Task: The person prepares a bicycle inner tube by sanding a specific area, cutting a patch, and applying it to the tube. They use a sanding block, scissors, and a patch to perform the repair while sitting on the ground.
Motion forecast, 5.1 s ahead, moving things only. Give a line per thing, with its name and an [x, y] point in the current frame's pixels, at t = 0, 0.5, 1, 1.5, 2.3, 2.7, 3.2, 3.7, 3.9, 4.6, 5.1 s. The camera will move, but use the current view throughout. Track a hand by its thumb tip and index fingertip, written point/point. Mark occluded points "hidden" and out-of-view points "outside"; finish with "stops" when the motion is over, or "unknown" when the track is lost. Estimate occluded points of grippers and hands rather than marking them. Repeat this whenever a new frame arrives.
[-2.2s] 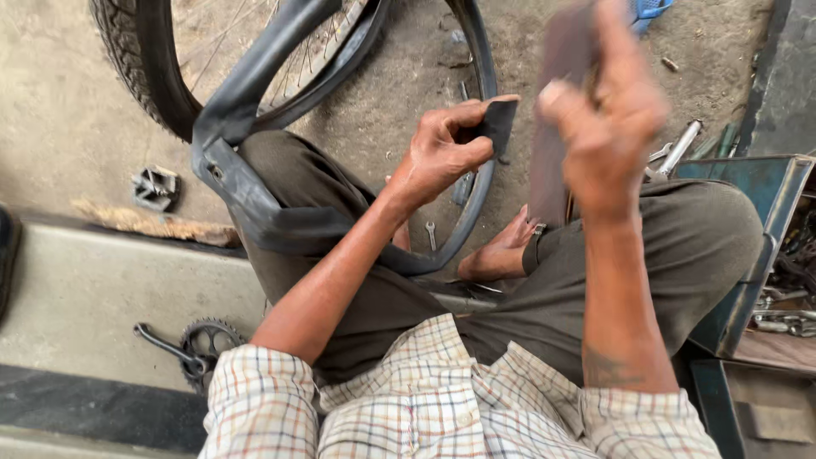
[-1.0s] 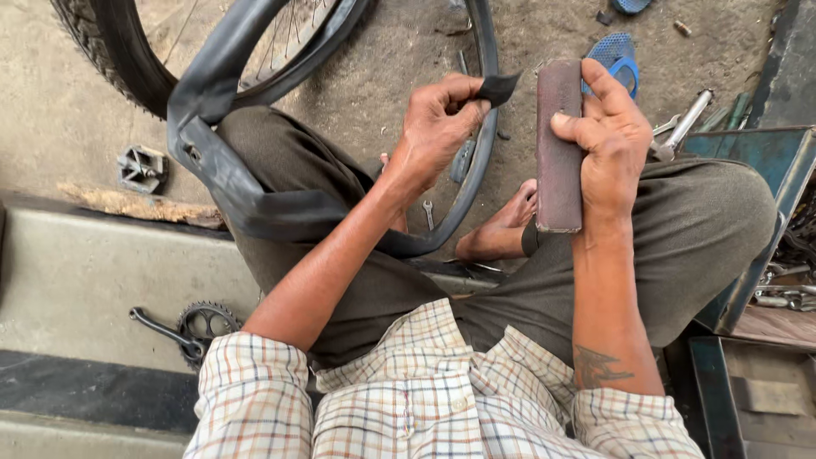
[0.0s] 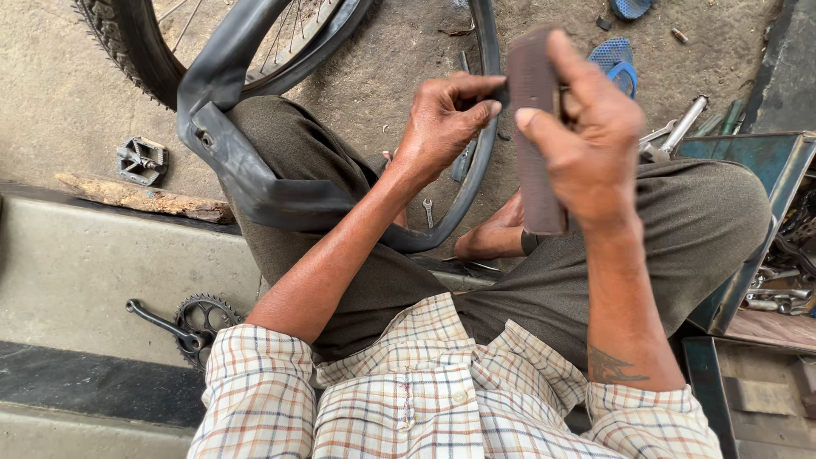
reddish-brown sanding block: [538, 133] [506, 75] [573, 67] [522, 106] [582, 112] [551, 123] [527, 150] [534, 41] [525, 150] [558, 117] [520, 102]
black rubber patch: [501, 97] [488, 121] [509, 108] [496, 114] [498, 79] [491, 91] [493, 93] [503, 87] [495, 97] [504, 97] [492, 103]
left hand: [493, 107]/[503, 82] [486, 120]/[501, 102] [486, 116]/[507, 84] [489, 127]/[515, 96] [485, 103]/[493, 79] [485, 101]/[489, 91] [496, 121]/[501, 109] [493, 127]/[495, 124] [493, 125]/[495, 126] [496, 129]/[501, 120] [491, 135]/[493, 137]
right hand: [541, 94]/[575, 23] [532, 37]/outside [568, 30]/outside [546, 43]/[562, 2] [577, 95]/[615, 29] [546, 103]/[579, 32] [533, 109]/[567, 41] [545, 98]/[568, 43] [542, 84]/[572, 24] [572, 37]/[596, 8] [530, 57]/[551, 17]

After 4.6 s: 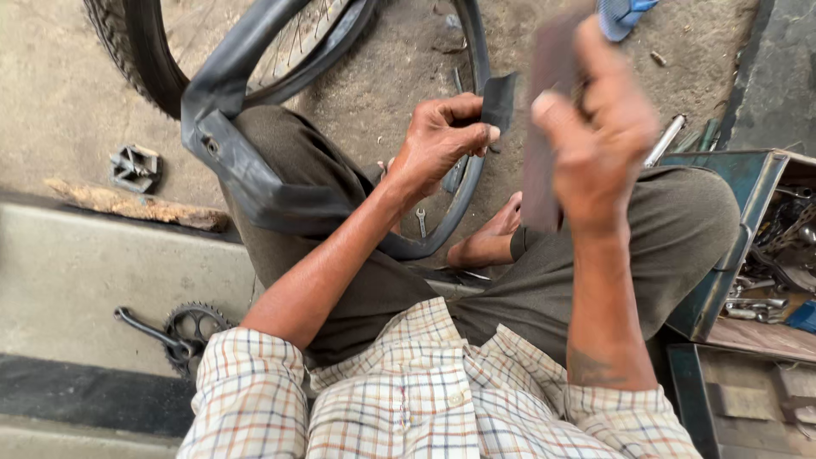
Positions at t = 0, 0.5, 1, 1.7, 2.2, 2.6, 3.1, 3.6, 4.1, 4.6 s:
reddish-brown sanding block: [551, 121] [514, 107] [570, 48] [640, 77] [663, 53] [655, 48] [680, 43] [613, 57] [554, 96] [481, 99]
black rubber patch: [498, 102] [486, 108] [461, 13] [461, 13] [461, 13] [452, 1] outside outside [420, 25] [420, 71]
left hand: [491, 132]/[496, 124] [486, 139]/[489, 140] [484, 124]/[508, 96] [427, 5]/[429, 16] [442, 42]/[421, 28] [439, 40]/[428, 32] [535, 6]/outside [499, 84]/[508, 72] [470, 101]/[477, 81] [466, 123]/[461, 123]
right hand: [564, 44]/[586, 17] [524, 63]/[544, 25] [560, 53]/outside [637, 54]/outside [656, 49]/[696, 1] [646, 38]/outside outside [631, 13]/outside [539, 61]/outside [500, 74]/[529, 2]

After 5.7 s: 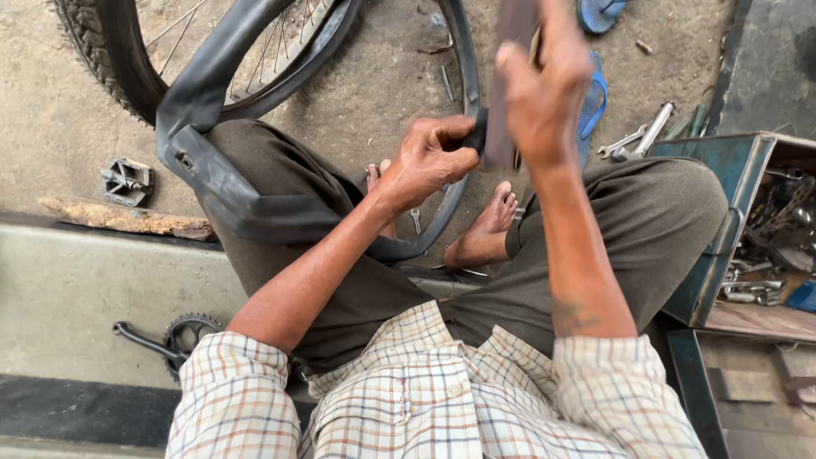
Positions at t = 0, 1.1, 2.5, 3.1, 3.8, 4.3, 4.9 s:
reddish-brown sanding block: [510, 74] [503, 160] [494, 107] [516, 162] [545, 128] [492, 131] [541, 105]
black rubber patch: [476, 130] [464, 105] [468, 138] [476, 138] [482, 149] [465, 144] [479, 126]
left hand: [473, 155]/[487, 152] [469, 124]/[470, 119] [469, 155]/[487, 127] [467, 164]/[489, 132] [470, 167]/[490, 136] [468, 160]/[489, 128] [468, 142]/[489, 112]
right hand: [510, 39]/outside [500, 130]/[489, 120] [499, 102]/[526, 48] [518, 114]/[548, 59] [525, 97]/[558, 36] [507, 80]/[522, 40] [539, 25]/[554, 50]

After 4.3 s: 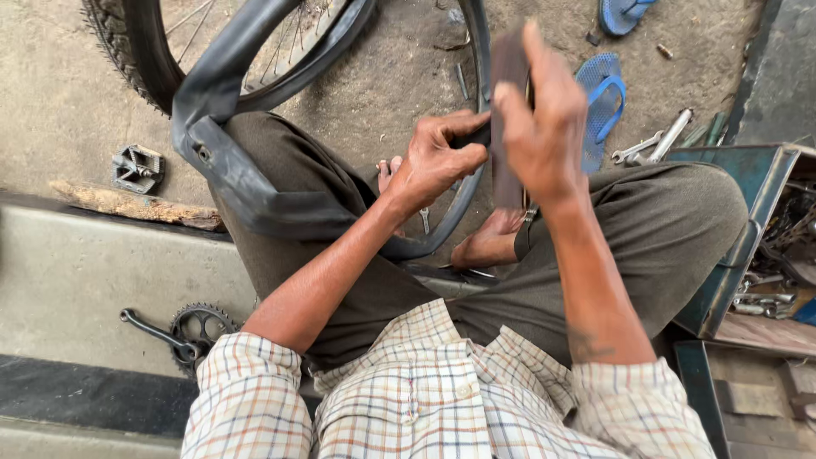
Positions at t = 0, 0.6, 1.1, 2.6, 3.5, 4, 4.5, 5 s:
reddish-brown sanding block: [509, 121] [560, 95] [517, 129] [514, 143] [511, 139] [545, 60] [553, 121] [510, 117]
black rubber patch: [478, 134] [494, 115] [477, 111] [493, 114] [487, 126] [510, 128] [490, 112] [485, 127]
left hand: [482, 151]/[505, 118] [483, 133]/[506, 101] [477, 120]/[482, 89] [483, 128]/[478, 135] [484, 133]/[487, 137] [489, 136]/[498, 133] [483, 130]/[494, 123] [489, 140]/[493, 141]
right hand: [526, 68]/[545, 25] [562, 9]/[577, 36] [519, 94]/[542, 33] [528, 87]/[554, 33] [542, 73]/[574, 22] [558, 49]/outside [549, 64]/[588, 0] [540, 39]/[561, 35]

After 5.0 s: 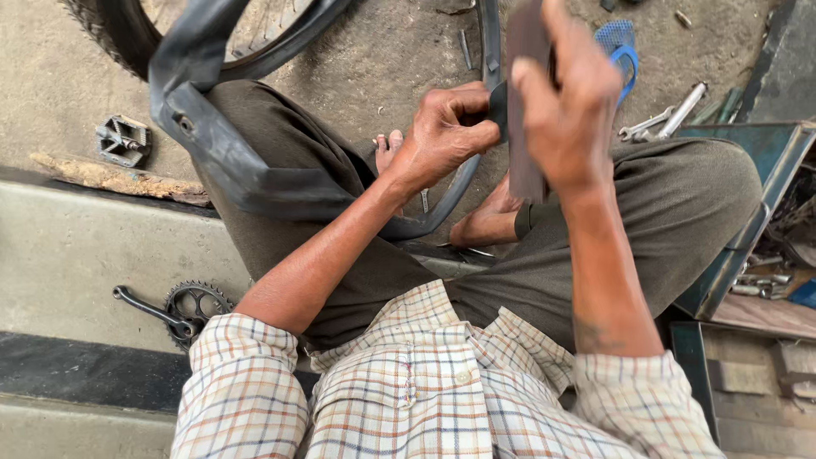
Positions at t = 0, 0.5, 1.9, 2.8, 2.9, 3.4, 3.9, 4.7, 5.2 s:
reddish-brown sanding block: [527, 102] [581, 50] [564, 28] [536, 104] [510, 73] [576, 38] [613, 60] [540, 41] [590, 51]
black rubber patch: [498, 111] [509, 119] [508, 94] [501, 102] [487, 109] [494, 117] [501, 74] [502, 97] [500, 111]
left hand: [501, 126]/[506, 127] [492, 130]/[511, 116] [498, 122]/[522, 101] [484, 121]/[511, 91] [488, 123]/[510, 103] [484, 127]/[513, 82] [490, 105]/[511, 78] [492, 122]/[510, 113] [490, 116]/[520, 74]
right hand: [566, 18]/[588, 15] [605, 14]/outside [558, 27]/[572, 14] [582, 0]/[587, 21] outside/[568, 24] [588, 11]/[599, 11] [631, 22]/[644, 22] [546, 21]/[564, 18] outside

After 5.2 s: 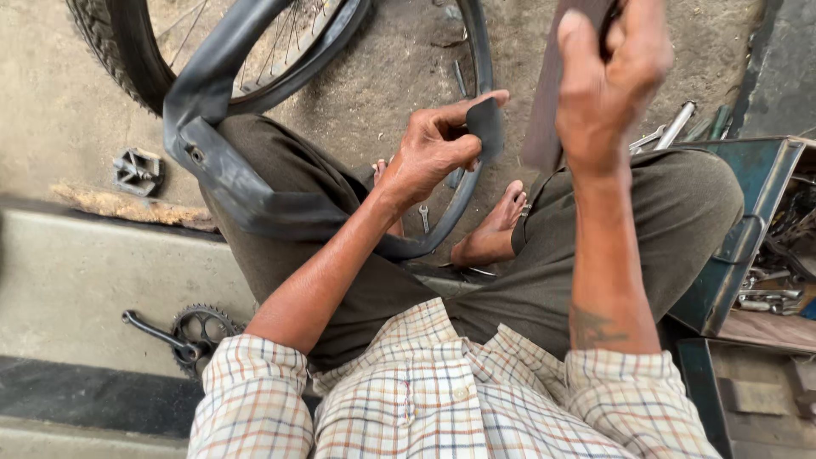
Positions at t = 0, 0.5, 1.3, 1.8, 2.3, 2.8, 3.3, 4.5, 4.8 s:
reddish-brown sanding block: [561, 70] [531, 129] [533, 130] [530, 139] [537, 58] [541, 120] [533, 128] [560, 92] [562, 48]
black rubber patch: [485, 128] [474, 82] [479, 112] [477, 112] [482, 115] [479, 96] [489, 99] [489, 111] [489, 118]
left hand: [475, 133]/[502, 93] [476, 99]/[478, 48] [478, 136]/[485, 129] [475, 129]/[481, 122] [472, 134]/[492, 110] [476, 122]/[485, 79] [476, 115]/[481, 95] [485, 122]/[485, 130] [477, 129]/[497, 104]
right hand: [553, 23]/outside [534, 89]/[528, 69] [505, 105]/[506, 94] [509, 109]/[510, 99] outside [529, 72]/[529, 49] [503, 94]/[500, 86] [573, 24]/[578, 8] [562, 44]/outside

